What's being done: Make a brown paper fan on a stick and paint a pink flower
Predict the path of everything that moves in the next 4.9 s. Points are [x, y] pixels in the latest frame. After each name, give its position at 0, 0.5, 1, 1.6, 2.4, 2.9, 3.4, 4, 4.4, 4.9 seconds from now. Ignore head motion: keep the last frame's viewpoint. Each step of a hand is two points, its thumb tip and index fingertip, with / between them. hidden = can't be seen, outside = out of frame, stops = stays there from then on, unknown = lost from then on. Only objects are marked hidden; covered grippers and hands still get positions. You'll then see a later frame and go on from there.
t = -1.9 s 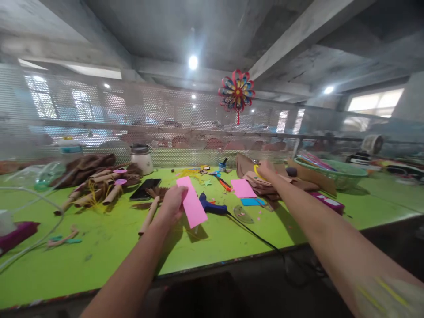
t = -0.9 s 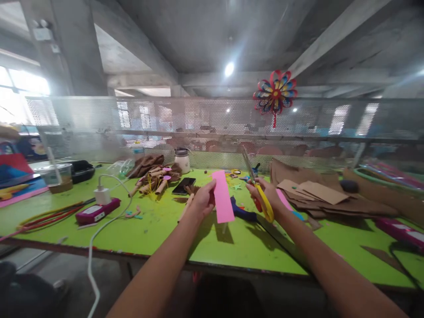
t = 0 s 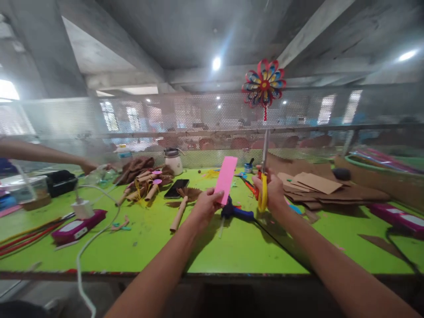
pink paper strip: [226, 179] [199, 172] [216, 176] [216, 178] [216, 178] [217, 178] [220, 179] [281, 211] [266, 193] [294, 217]
yellow-handled scissors: [264, 179] [250, 199] [249, 203] [247, 203] [248, 203] [248, 203] [246, 203] [264, 189] [272, 191] [258, 183]
left hand: [227, 192]/[225, 191] [207, 182]/[206, 180] [216, 186]/[219, 183] [218, 188]/[221, 185] [217, 189]/[221, 186] [217, 189]/[221, 187] [217, 189]/[220, 187] [211, 185]/[216, 184] [214, 189]/[217, 186] [219, 189]/[218, 188]
right hand: [253, 177]/[256, 167] [240, 203]/[239, 198] [238, 210]/[236, 207] [236, 207]/[235, 207] [235, 207]/[234, 206] [234, 206]/[235, 209] [233, 210]/[236, 211] [266, 188]/[267, 187] [275, 193]/[277, 190] [248, 181]/[251, 175]

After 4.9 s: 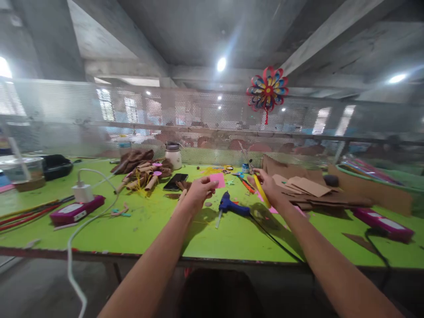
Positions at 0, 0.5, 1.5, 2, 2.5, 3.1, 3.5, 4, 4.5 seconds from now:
yellow-handled scissors: [256, 181] [243, 194] [243, 198] [243, 198] [248, 191] [245, 195] stops
left hand: [220, 183]/[219, 182] [219, 173]/[219, 172] [218, 175]/[218, 173] [218, 175]/[219, 173] [221, 176]/[218, 177] stops
right hand: [247, 179]/[250, 173] [231, 196]/[232, 191] [232, 200]/[229, 197] [233, 199]/[229, 196] [237, 190]/[235, 191] [234, 197]/[234, 194] stops

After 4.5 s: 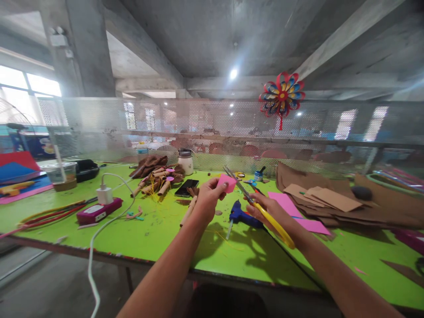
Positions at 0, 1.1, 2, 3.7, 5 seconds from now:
yellow-handled scissors: [256, 206] [257, 206] [264, 197] hidden [260, 202]
right hand: [245, 209]/[244, 203] [246, 207]/[245, 204] [251, 196]/[253, 195] unknown

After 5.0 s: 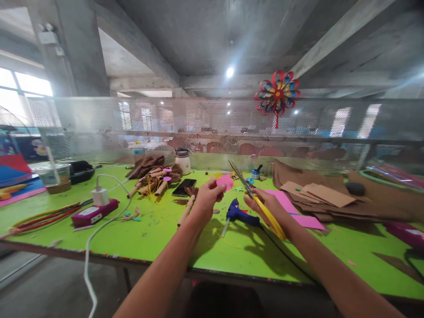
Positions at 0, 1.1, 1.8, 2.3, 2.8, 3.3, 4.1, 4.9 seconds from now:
yellow-handled scissors: [256, 200] [253, 206] [253, 206] [253, 206] [253, 205] [253, 203] [258, 199] [266, 207]
right hand: [243, 200]/[245, 197] [242, 207]/[242, 204] [242, 208]/[241, 203] [242, 209]/[241, 204] [243, 209]/[242, 206] [242, 205]/[245, 207] [253, 199]/[254, 195] [271, 207]/[269, 203]

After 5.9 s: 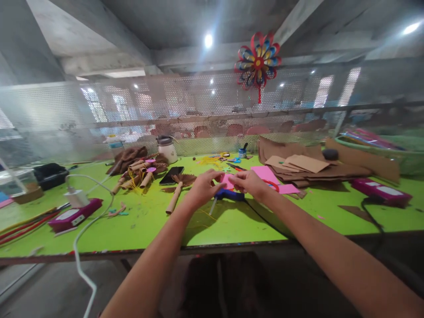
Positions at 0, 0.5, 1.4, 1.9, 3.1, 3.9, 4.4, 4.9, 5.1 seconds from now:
small pink paper cutout: [227, 181] [223, 174] [212, 192] [225, 188] [226, 199] [217, 202] [210, 202] [214, 187] [222, 200]
blue glue gun: [229, 194] [229, 194] [254, 164] [243, 168] stops
small blue paint jar: [242, 153] [242, 153] [242, 153] [242, 153] [242, 146] [227, 186] stops
black and blue paint pen: [245, 147] [245, 147] [245, 147] [245, 147] [246, 139] [234, 176] [236, 176] [233, 177] [233, 173]
left hand: [228, 185]/[229, 177] [226, 182]/[224, 172] [215, 196]/[211, 195] [227, 194]/[225, 190] [226, 205]/[226, 200] [218, 208]/[217, 200] [212, 211]/[210, 205] [216, 193]/[215, 187] [224, 206]/[223, 199]
right hand: [228, 177]/[236, 186] [231, 169]/[231, 181] [259, 169]/[254, 166] [248, 172]/[243, 164] [238, 146]/[242, 141] [222, 187]/[223, 172] [229, 190]/[230, 173] [230, 182]/[229, 175] [229, 175]/[230, 176]

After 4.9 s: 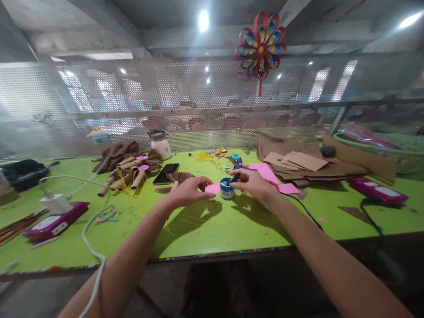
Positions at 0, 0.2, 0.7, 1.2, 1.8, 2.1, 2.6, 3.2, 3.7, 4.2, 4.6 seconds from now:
small pink paper cutout: [213, 189] [221, 203] [225, 208] [224, 209] [224, 211] stops
black and blue paint pen: [234, 179] [234, 175] [237, 172] [245, 175] [235, 189] [234, 190] [235, 191] [235, 191] stops
left hand: [215, 196]/[213, 189] [223, 210]/[222, 201] [227, 217]/[225, 205] [228, 218]/[224, 205] [228, 220]/[222, 207] [228, 221]/[223, 207] [226, 220]/[223, 205] [217, 215]/[220, 215] [221, 215]/[221, 214] stops
right hand: [229, 184]/[228, 175] [229, 177]/[229, 177] [234, 169]/[239, 174] [251, 157]/[252, 168] [236, 176]/[242, 184] [235, 178]/[242, 186] [235, 177]/[243, 185] [234, 179]/[242, 187] [231, 183]/[237, 190] stops

